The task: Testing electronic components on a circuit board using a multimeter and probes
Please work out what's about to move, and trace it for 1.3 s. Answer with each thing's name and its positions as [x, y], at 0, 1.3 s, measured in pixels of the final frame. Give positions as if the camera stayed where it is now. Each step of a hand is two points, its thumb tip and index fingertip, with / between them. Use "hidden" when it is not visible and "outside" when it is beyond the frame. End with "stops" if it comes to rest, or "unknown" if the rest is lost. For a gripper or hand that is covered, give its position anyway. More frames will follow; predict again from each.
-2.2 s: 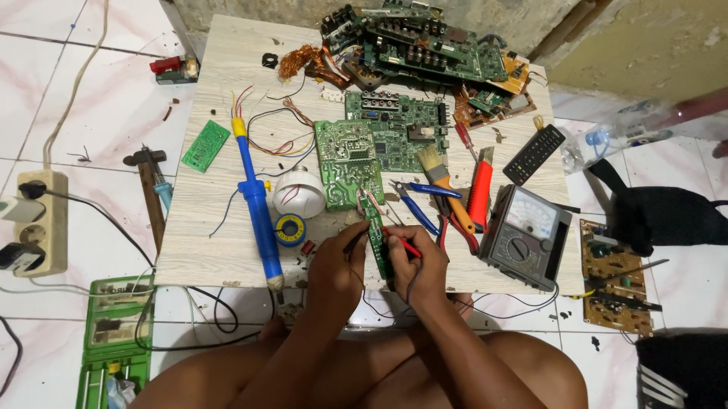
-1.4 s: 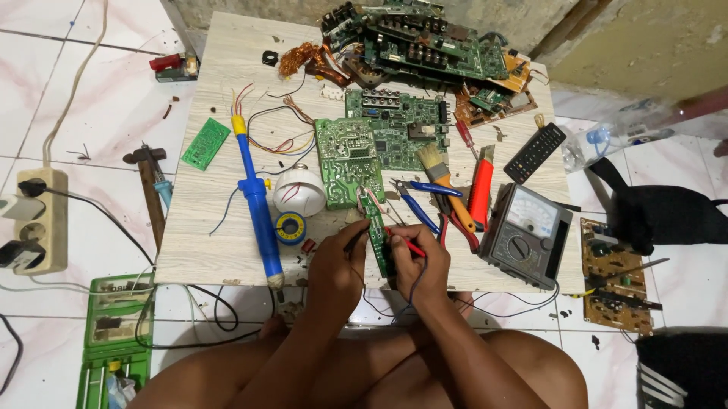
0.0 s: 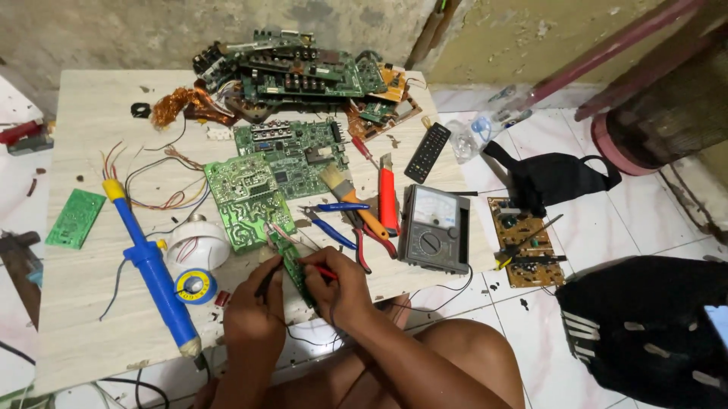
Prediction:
red multimeter probe: [323, 272] [342, 256]
black multimeter probe: [266, 281] [238, 288]
long narrow green circuit board: [292, 266] [302, 249]
left hand: [279, 282]/[276, 263] [252, 279]/[248, 259]
right hand: [310, 270]/[304, 268] [319, 259]/[320, 251]

